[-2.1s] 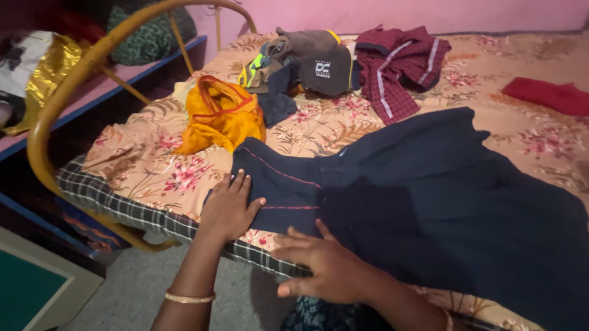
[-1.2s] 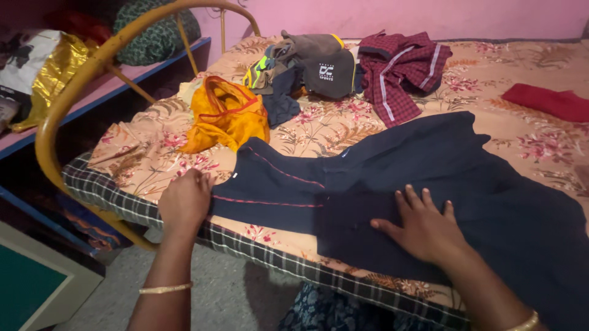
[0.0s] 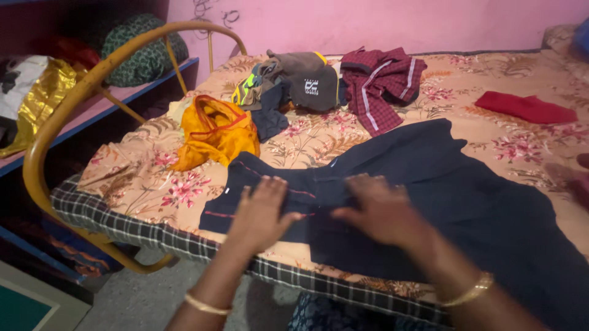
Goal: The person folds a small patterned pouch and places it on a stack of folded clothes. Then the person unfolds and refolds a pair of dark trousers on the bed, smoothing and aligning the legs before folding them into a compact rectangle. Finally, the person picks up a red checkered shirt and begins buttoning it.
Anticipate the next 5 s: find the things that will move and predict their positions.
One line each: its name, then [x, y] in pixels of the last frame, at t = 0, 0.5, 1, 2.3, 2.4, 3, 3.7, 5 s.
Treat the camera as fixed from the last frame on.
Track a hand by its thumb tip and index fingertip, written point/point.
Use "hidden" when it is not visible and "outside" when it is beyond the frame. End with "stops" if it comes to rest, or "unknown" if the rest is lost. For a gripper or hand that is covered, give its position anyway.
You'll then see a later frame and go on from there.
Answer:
dark navy garment: [400, 207] [399, 210] [393, 205] [385, 204] [386, 200] [379, 198] [379, 199] [379, 190]
left hand: [297, 215]/[279, 180] [240, 212]/[215, 183] [307, 192]/[292, 169] [320, 160]/[308, 166] [319, 162]/[308, 166] [324, 162]/[312, 169] stops
right hand: [339, 216]/[353, 179] [453, 206]/[470, 182] [301, 203]/[308, 174] [459, 143]/[469, 137] [427, 136]/[443, 125] [415, 136]/[431, 127] [434, 160]/[428, 163] [449, 115]/[447, 113]

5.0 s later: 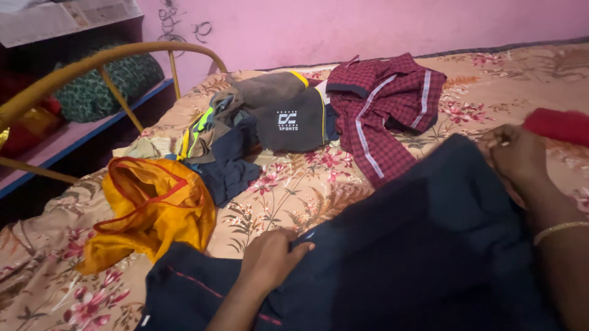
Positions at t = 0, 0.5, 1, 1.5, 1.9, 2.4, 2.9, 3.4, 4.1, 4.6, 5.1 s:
dark navy garment: [391, 271] [387, 275] [387, 279] [382, 286] [386, 328] outside outside outside outside outside outside
left hand: [310, 248]/[294, 243] [310, 247]/[295, 240] [309, 244]/[292, 241] [307, 254]/[289, 242] [289, 269]/[282, 243] outside outside outside outside outside outside
right hand: [487, 147]/[484, 144] [404, 168]/[401, 154] [394, 171]/[410, 146] [436, 170]/[427, 163] [562, 192]/[543, 180] outside outside outside outside outside outside

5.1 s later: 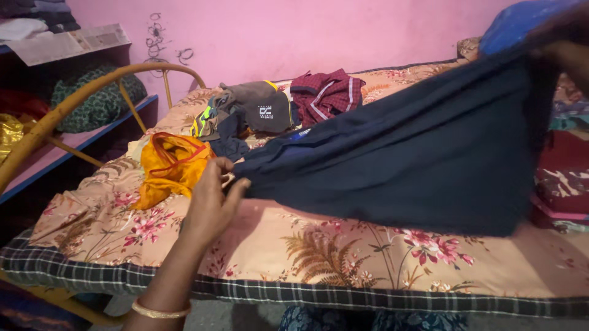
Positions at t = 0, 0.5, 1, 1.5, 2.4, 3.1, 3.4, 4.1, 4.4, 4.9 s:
dark navy garment: [377, 165] [400, 197] [420, 183] [329, 106] [341, 188] [342, 192] [338, 191] [330, 196] stops
left hand: [250, 187]/[232, 167] [301, 229]/[288, 210] [317, 184]/[310, 172] [196, 122]/[196, 107] [279, 226]/[289, 212] [282, 227]/[294, 221] [253, 228]/[249, 180] [213, 201]/[208, 191] [188, 228]/[191, 213] [182, 235]/[170, 208]
right hand: [523, 62]/[519, 50] [536, 67]/[536, 53] [570, 56]/[569, 43] [513, 21]/[508, 16] [465, 210]/[457, 196] [467, 219]/[457, 200] [391, 182]/[402, 168] [391, 187]/[402, 166] [402, 187]/[414, 166] [322, 195]/[333, 171]

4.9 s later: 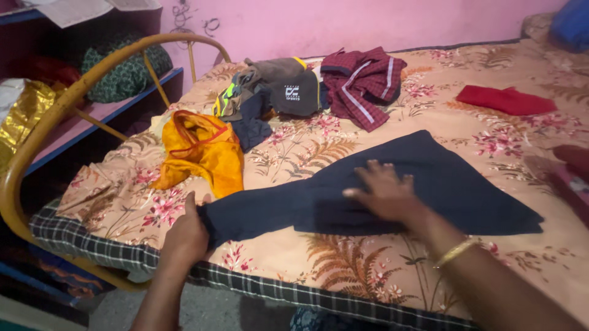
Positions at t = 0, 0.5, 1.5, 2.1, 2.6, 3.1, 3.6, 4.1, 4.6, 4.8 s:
dark navy garment: [359, 195] [359, 195] [359, 196] [358, 197] [359, 198] [351, 201] [345, 209] stops
left hand: [198, 223]/[187, 193] [196, 236]/[176, 241] [191, 235]/[171, 221] [191, 232]/[155, 214] [352, 208]/[332, 179] [360, 203]/[332, 174] [391, 186]/[365, 161] [394, 184]/[366, 160] stops
right hand: [346, 194]/[360, 167] [427, 182]/[449, 160] [475, 190]/[495, 191] [477, 190]/[497, 185] [337, 205]/[344, 178] [427, 178]/[453, 159] [375, 162]/[386, 141] [425, 133]/[428, 136] [414, 136]/[421, 139] [408, 132]/[418, 126]

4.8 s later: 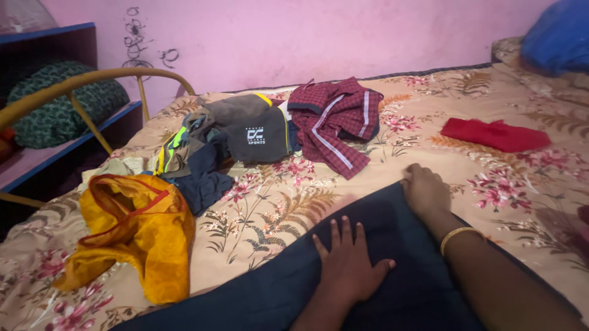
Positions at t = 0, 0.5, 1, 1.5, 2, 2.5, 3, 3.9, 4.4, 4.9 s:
dark navy garment: [331, 283] [329, 284] [325, 289] [327, 277] [328, 286] [338, 297] [340, 304] [334, 297] [310, 267] [300, 269]
left hand: [392, 262]/[353, 222] [392, 267]/[354, 224] [391, 264]/[354, 223] [393, 266]/[358, 230] [416, 317]/[378, 261] outside outside outside/[280, 327] [267, 280]/[260, 269] [262, 277]/[260, 275]
right hand: [398, 179]/[408, 171] [367, 219]/[377, 189] [367, 224]/[376, 189] [438, 225]/[467, 201] [453, 312]/[479, 263] outside/[554, 317] outside/[572, 322] [540, 293]/[530, 280] [440, 179]/[445, 164] [436, 203]/[446, 187]

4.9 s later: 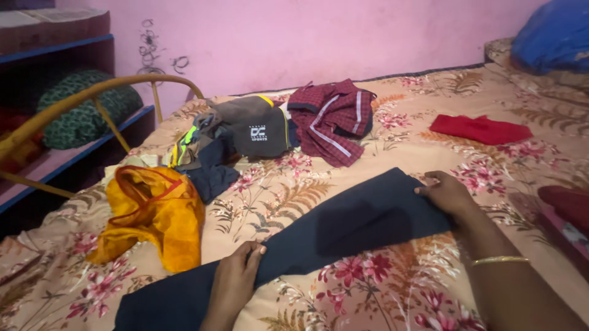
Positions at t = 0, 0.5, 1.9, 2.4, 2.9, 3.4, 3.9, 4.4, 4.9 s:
dark navy garment: [294, 248] [295, 248] [298, 250] [297, 252] [290, 249] [298, 254] [316, 260] [309, 258] [302, 254]
left hand: [260, 248]/[258, 249] [260, 249]/[259, 251] [259, 253]/[258, 255] [261, 257]/[254, 251] [256, 257]/[251, 247] [267, 255]/[264, 250] [204, 313]/[211, 269] [191, 330]/[188, 275] [349, 267]/[317, 225]
right hand: [418, 192]/[427, 178] [417, 199]/[422, 189] [403, 174]/[414, 171] [397, 184]/[406, 187] [401, 196]/[419, 202] [426, 206]/[443, 209] [402, 214]/[412, 196] [388, 228]/[413, 197] [395, 221]/[420, 192]

